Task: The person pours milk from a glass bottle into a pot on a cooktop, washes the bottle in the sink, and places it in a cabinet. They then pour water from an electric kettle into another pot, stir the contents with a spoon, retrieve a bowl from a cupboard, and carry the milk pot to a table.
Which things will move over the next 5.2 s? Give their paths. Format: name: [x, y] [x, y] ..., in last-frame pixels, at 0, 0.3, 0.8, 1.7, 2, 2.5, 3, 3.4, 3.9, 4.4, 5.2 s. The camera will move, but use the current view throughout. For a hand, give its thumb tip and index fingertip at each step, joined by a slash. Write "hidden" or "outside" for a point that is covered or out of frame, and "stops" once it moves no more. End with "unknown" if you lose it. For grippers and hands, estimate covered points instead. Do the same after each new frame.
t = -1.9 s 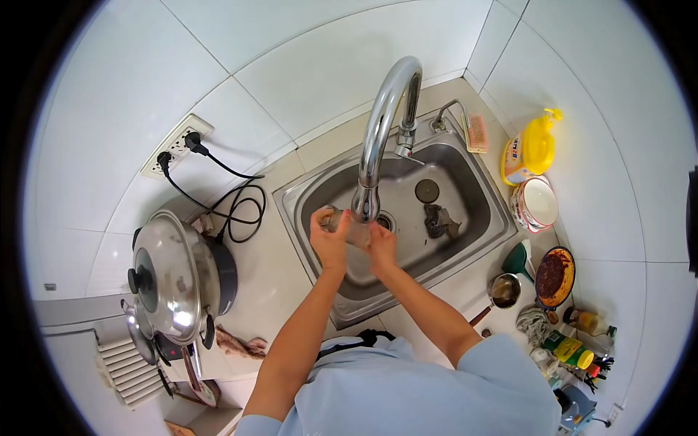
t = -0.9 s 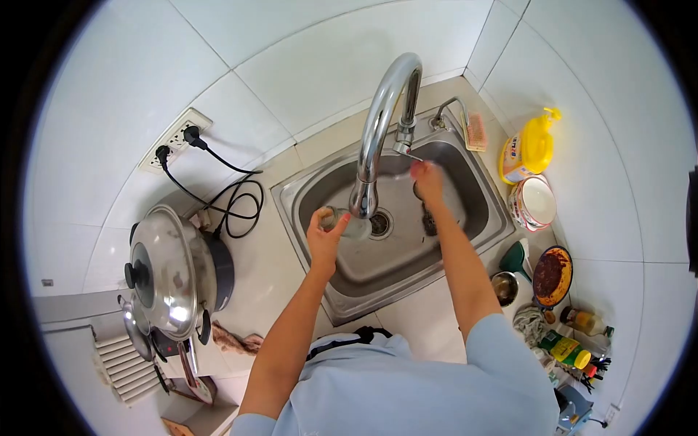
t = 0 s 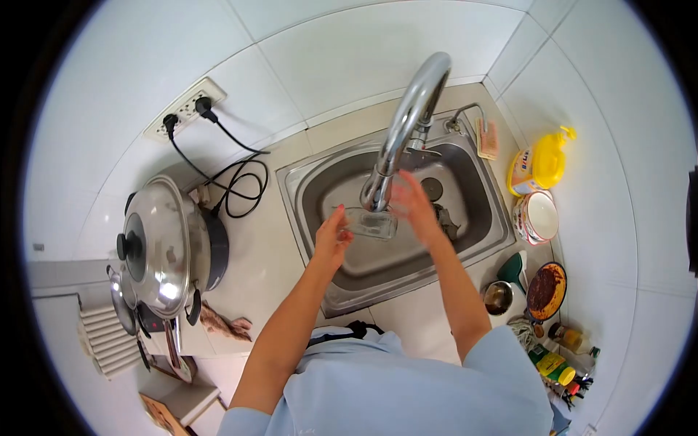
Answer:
clear glass bottle: [369, 223] [372, 232] [382, 230] [406, 220] [406, 223] [361, 252] [214, 376] [183, 374] [163, 353] [157, 348] [194, 343]
left hand: [341, 207]/[343, 214] [333, 218]/[342, 228] [347, 229]/[349, 236] [353, 253]/[364, 239] [339, 271]/[349, 260] [295, 287]/[286, 266] [197, 374]/[206, 370] [170, 372]/[176, 373] [152, 348]/[156, 350] [147, 342]/[149, 344] [175, 336]/[179, 338]
right hand: [403, 192]/[399, 179] [383, 239]/[394, 213] [385, 242]/[396, 216] [419, 230]/[426, 215] [407, 219]/[415, 207] [360, 255]/[374, 233] [212, 377]/[215, 362] [189, 324]/[193, 317] [194, 285]/[194, 282] [190, 276]/[195, 272] [347, 290]/[348, 284]

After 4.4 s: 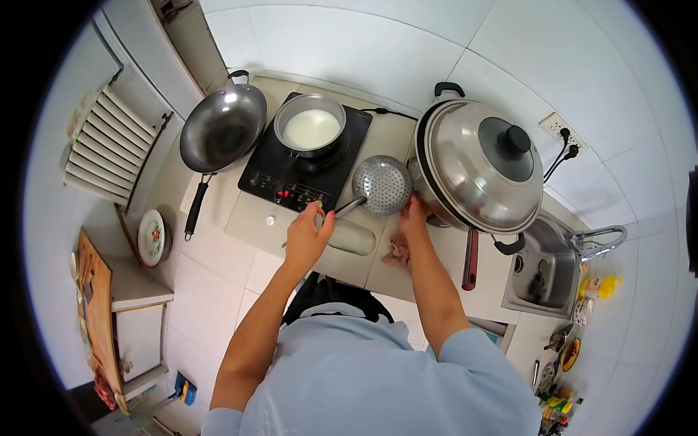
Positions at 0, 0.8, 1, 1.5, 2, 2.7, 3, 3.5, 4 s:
clear glass bottle: [349, 237] [391, 264] [434, 279] [519, 282] [562, 280] [540, 287] [373, 335] [132, 321] [87, 250]
left hand: [332, 215]/[321, 217] [376, 239]/[367, 245] [424, 261]/[416, 265] [516, 266]/[509, 272] [546, 262]/[538, 263] [505, 292]/[500, 283] [338, 326]/[349, 322] [111, 322]/[128, 317] [75, 251]/[87, 253]
right hand: [408, 194]/[407, 194] [537, 293]/[536, 290] [565, 273]/[564, 273] [581, 249]/[579, 252] [570, 287]/[579, 276] [534, 298]/[547, 288] [401, 341]/[405, 321] [146, 330]/[123, 313] [86, 257]/[88, 234]

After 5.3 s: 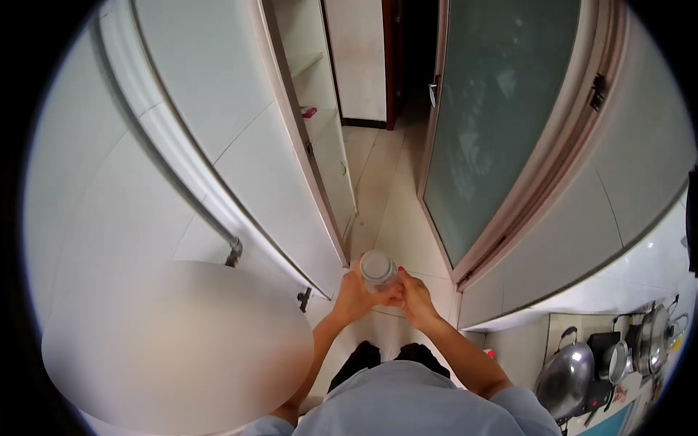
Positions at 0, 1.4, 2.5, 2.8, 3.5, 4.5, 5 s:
left hand: [395, 292]/[387, 263] [321, 108]/[302, 107] [494, 384]/[500, 386] [519, 424]/[523, 425] outside [612, 404]/[621, 395] [622, 401]/[619, 400]
right hand: [399, 274]/[388, 275] [450, 175]/[446, 178] [465, 430]/[465, 434] outside outside unknown

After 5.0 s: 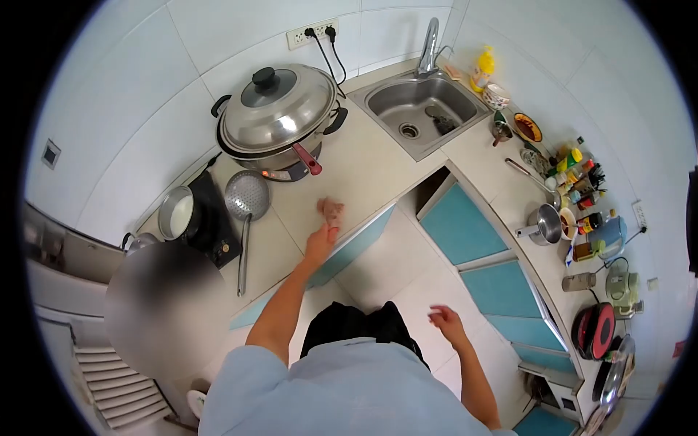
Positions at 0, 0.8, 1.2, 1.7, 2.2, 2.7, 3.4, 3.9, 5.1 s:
pink dishcloth: [329, 213] [296, 231] [302, 233] [333, 213] [316, 214] stops
domed steel lid with black knob: [275, 106] [275, 106] [275, 106] [275, 106] [273, 103] [256, 56] [272, 111] [278, 107] [330, 100]
left hand: [336, 232]/[331, 233] [284, 216]/[273, 211] [291, 225]/[286, 212] [310, 198]/[319, 199] [269, 72]/[258, 57] [231, 22]/[221, 24] [270, 79]/[263, 75] [274, 77]/[260, 64] [457, 183]/[455, 175]
right hand: [433, 315]/[430, 308] [365, 238]/[364, 234] [389, 240]/[387, 242] [346, 204]/[345, 207] [392, 204]/[389, 202] [415, 211]/[410, 211] [409, 214]/[405, 212] [437, 238]/[432, 236] [617, 268]/[617, 270]

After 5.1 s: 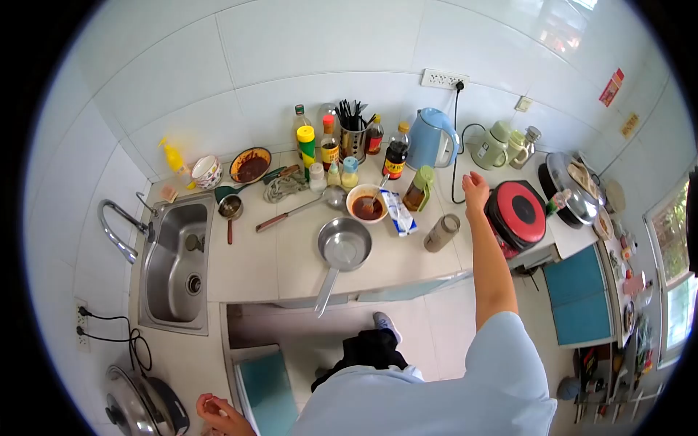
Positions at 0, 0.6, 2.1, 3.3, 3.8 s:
domed steel lid with black knob: [131, 403] [131, 403] [137, 409] hidden [128, 417]
blue electric kettle: [431, 138] [429, 137] [134, 310] [112, 364] [111, 335]
left hand: [211, 400]/[202, 398] [269, 377]/[261, 370] [110, 405]/[108, 406] unknown
right hand: [465, 174]/[470, 172] [445, 142]/[448, 138] [119, 299]/[117, 280] [91, 356]/[88, 349] [100, 327]/[94, 314]

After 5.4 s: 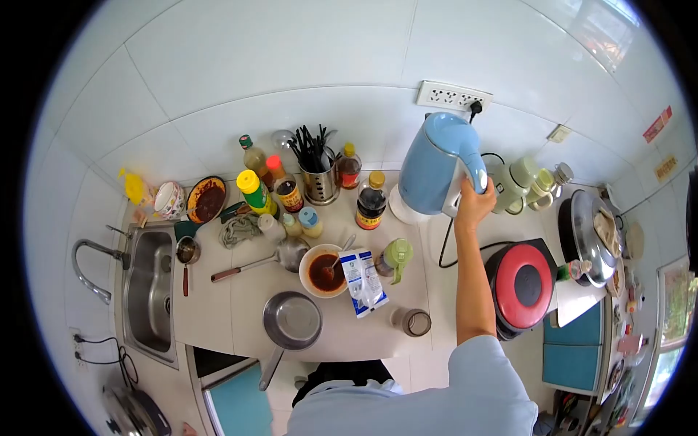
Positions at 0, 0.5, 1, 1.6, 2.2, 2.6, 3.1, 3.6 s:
blue electric kettle: hidden hidden [426, 191] [410, 217] [404, 224] [404, 224] hidden hidden
teal cabinet door: [239, 402] [239, 402] [239, 402] [239, 402] [239, 402] [239, 402] [241, 403] [268, 400]

